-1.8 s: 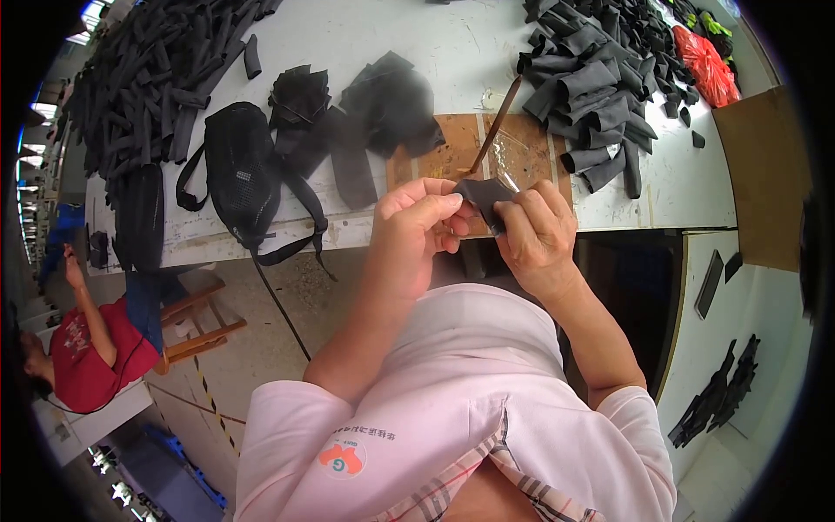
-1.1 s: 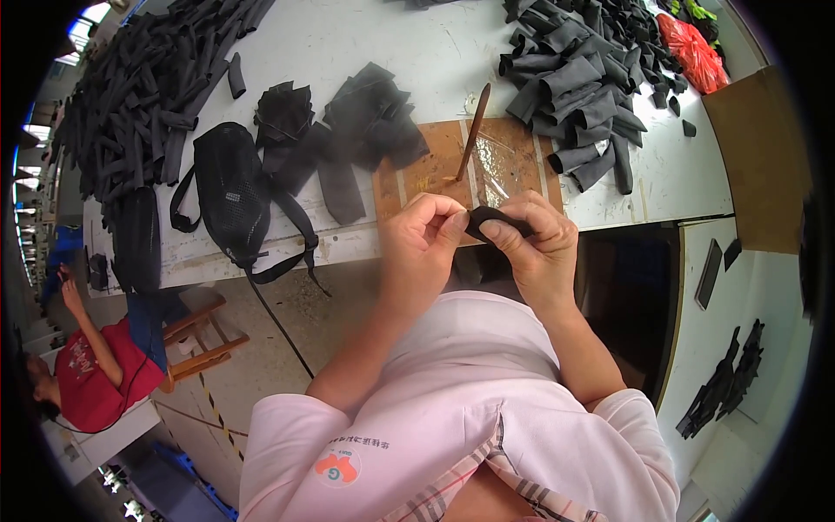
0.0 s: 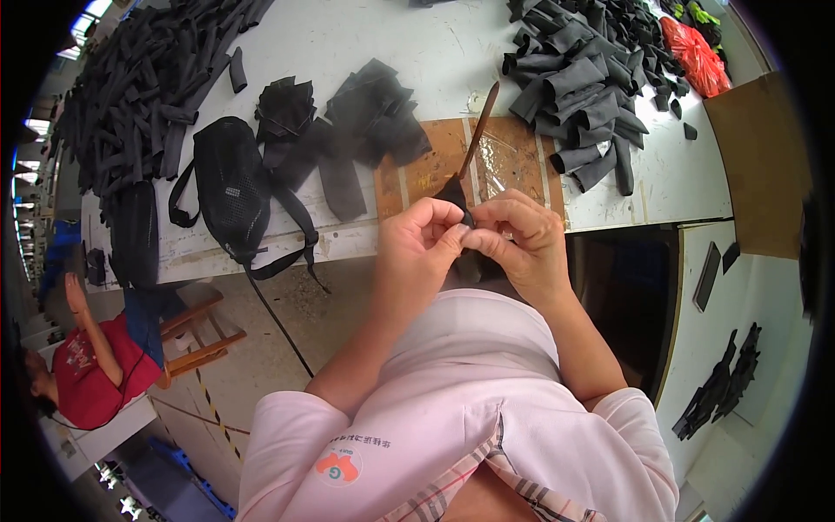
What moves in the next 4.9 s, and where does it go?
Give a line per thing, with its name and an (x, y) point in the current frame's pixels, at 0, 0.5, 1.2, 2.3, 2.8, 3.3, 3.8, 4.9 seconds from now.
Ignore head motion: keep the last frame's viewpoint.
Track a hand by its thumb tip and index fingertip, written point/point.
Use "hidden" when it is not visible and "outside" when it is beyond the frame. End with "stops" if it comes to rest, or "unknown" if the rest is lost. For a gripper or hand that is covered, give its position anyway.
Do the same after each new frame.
black fabric sleeve: (454, 202) (451, 214) (469, 229) (466, 134) (486, 120) (472, 120) (466, 135) hidden
left hand: (457, 228)/(458, 221) (439, 222)/(438, 199) (468, 243)/(474, 202) (443, 121)/(458, 110) (466, 103)/(468, 88) (456, 99)/(458, 86) (448, 114)/(449, 107) (311, 110)/(308, 109)
right hand: (465, 244)/(475, 215) (461, 215)/(465, 208) (488, 207)/(487, 211) (482, 123)/(485, 149) (478, 160)/(492, 121) (469, 157)/(496, 156) (456, 164)/(482, 167) (459, 209)/(461, 222)

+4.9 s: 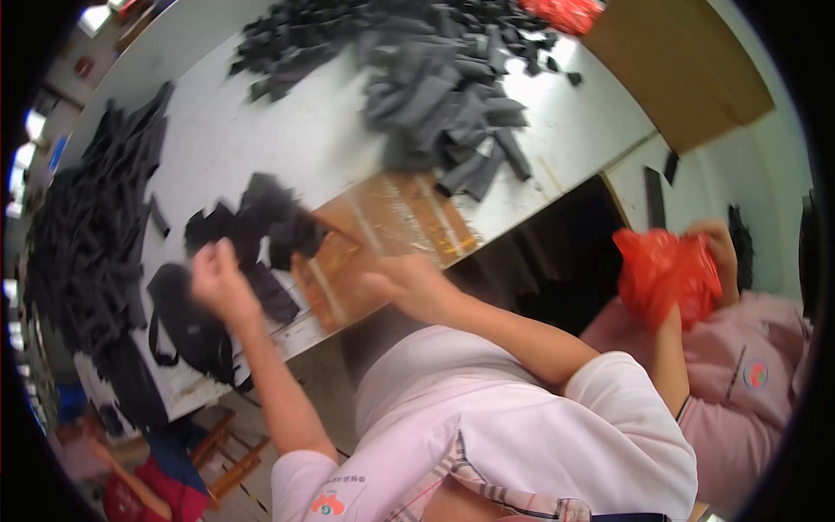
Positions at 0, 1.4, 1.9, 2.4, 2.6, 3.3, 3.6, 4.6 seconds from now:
black fabric sleeve: hidden (362, 272) (367, 269) (373, 278) (363, 277) (361, 288) (355, 271) (327, 282)
left hand: (220, 247)/(218, 245) (347, 288)/(342, 280) (350, 287)/(351, 281) (353, 285)/(356, 281) (358, 283)/(358, 281) (356, 300)/(346, 279) (350, 283)/(341, 270) (304, 267)/(307, 258)
right hand: (363, 282)/(375, 288) (371, 276)/(380, 270) (382, 284)/(381, 274) (387, 287)/(392, 288) (364, 314)/(372, 275) (371, 281)/(371, 277) (363, 274)/(368, 285) (333, 259)/(350, 260)

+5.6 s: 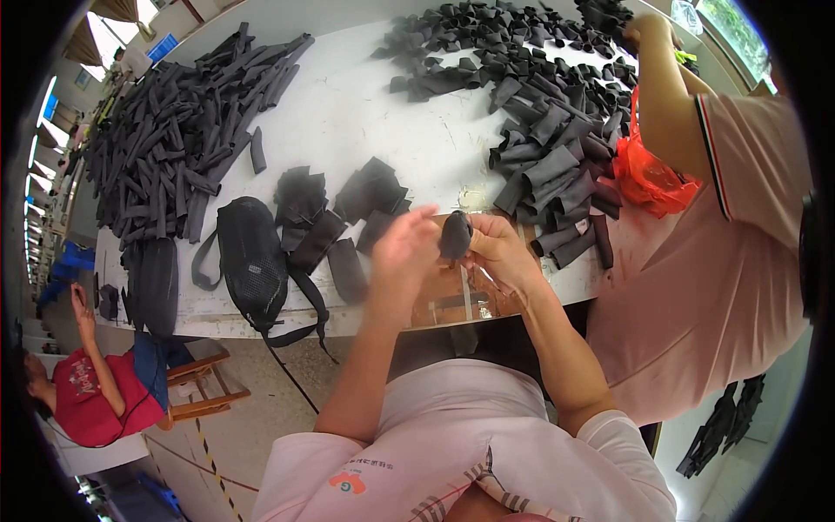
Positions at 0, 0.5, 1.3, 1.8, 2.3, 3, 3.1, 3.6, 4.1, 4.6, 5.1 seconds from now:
black fabric sleeve: hidden hidden hidden hidden hidden (422, 270) (438, 281) (470, 287) (461, 282) (467, 280) (443, 284)
left hand: (437, 234)/(431, 208) (426, 235)/(428, 221) (449, 220)/(458, 210) (429, 215)/(441, 213) (366, 176)/(360, 169) (399, 280)/(405, 262) (424, 292)/(436, 278) (451, 320)/(452, 312) (463, 300)/(457, 302) (448, 297)/(447, 297) (436, 298)/(435, 291)
right hand: (461, 224)/(458, 244) (457, 254)/(472, 248) (452, 254)/(467, 253) (451, 251)/(461, 255) (540, 208)/(516, 228) (426, 298)/(429, 274) (438, 291)/(441, 280) (465, 286)/(473, 281) (473, 297)/(473, 282) (461, 309)/(463, 292) (454, 301)/(457, 295)

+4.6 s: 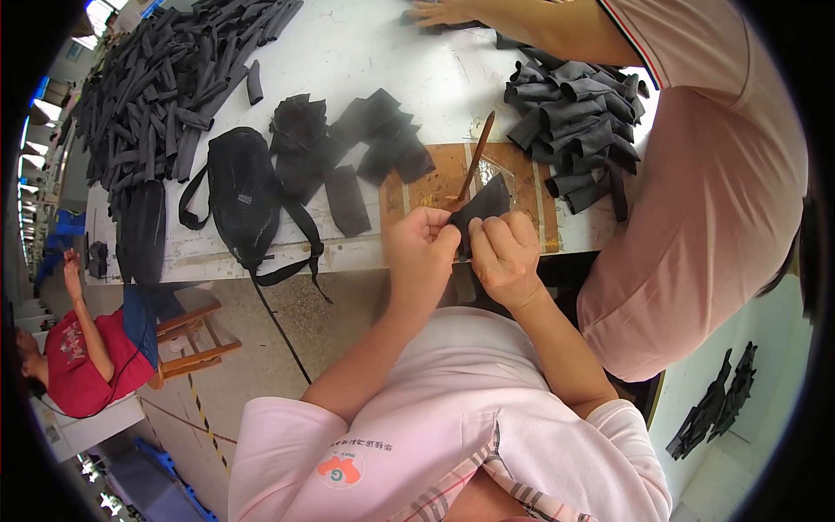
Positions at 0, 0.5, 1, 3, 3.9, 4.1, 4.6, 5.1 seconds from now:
black fabric sleeve: (480, 209) (453, 212) (463, 200) (470, 151) (463, 151) (464, 145) (487, 149) (455, 139)
left hand: (458, 226)/(458, 226) (444, 228)/(444, 220) (432, 229)/(430, 210) (446, 135)/(457, 121) (440, 147)/(440, 140) (478, 138)/(479, 129) (498, 162)/(490, 148) (418, 109)/(441, 101)
right hand: (472, 241)/(475, 222) (465, 231)/(469, 225) (463, 234)/(464, 242) (479, 135)/(480, 157) (467, 175)/(490, 170) (473, 170)/(493, 172) (475, 177)/(479, 181) (470, 168)/(486, 168)

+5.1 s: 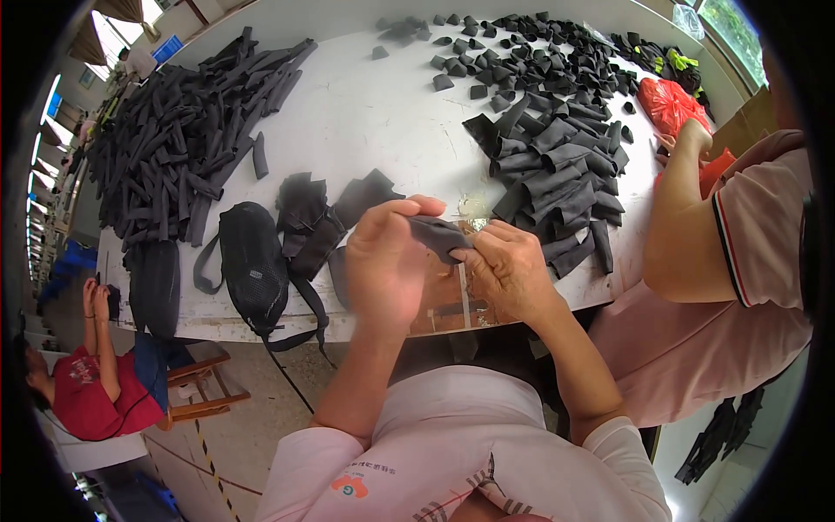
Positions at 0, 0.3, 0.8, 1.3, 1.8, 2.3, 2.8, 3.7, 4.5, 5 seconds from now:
black fabric sleeve: (339, 277) (339, 277) (339, 277) (339, 277) (355, 273) (403, 296) (467, 305) (455, 303) (449, 308) (434, 304)
left hand: (403, 222)/(424, 211) (408, 233)/(411, 216) outside (390, 519)/(374, 521) (347, 269)/(328, 269) (391, 304)/(381, 278) (439, 306)/(423, 287) (441, 315)/(442, 315) (428, 309)/(430, 304) (432, 312)/(430, 311)
right hand: (456, 258)/(471, 254) (449, 264)/(470, 268) (553, 183)/(519, 207) outside outside (510, 427)/(513, 395) (459, 309)/(467, 307) (471, 316)/(470, 311) (453, 329)/(459, 326) (445, 319)/(446, 311)

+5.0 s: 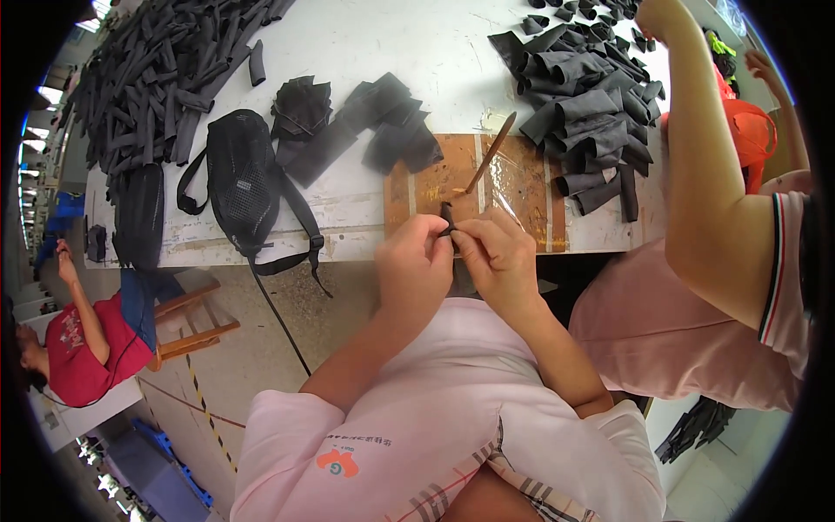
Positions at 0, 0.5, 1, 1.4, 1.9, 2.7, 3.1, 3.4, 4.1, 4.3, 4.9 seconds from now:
black fabric sleeve: (447, 222) (449, 216) (474, 248) (471, 234) (468, 246) (475, 121) (476, 126) (503, 111) (493, 155) (506, 150) (498, 122)
left hand: (445, 231)/(443, 229) (449, 245)/(447, 221) (463, 260)/(473, 227) (482, 242)/(480, 216) (454, 236)/(454, 230) (446, 107)/(460, 94) (447, 123)/(447, 120) (447, 115)/(467, 94) (473, 170)/(470, 142) (486, 140)/(490, 117) (507, 125)/(509, 111)
right hand: (460, 240)/(462, 230) (469, 235)/(468, 234) (485, 231)/(481, 237) (490, 224)/(494, 229) (482, 227)/(482, 239) (487, 109)/(493, 138) (495, 113)/(495, 137) (498, 108)/(499, 126) (492, 148)/(485, 165) (493, 145)/(490, 157) (487, 162)/(490, 156)

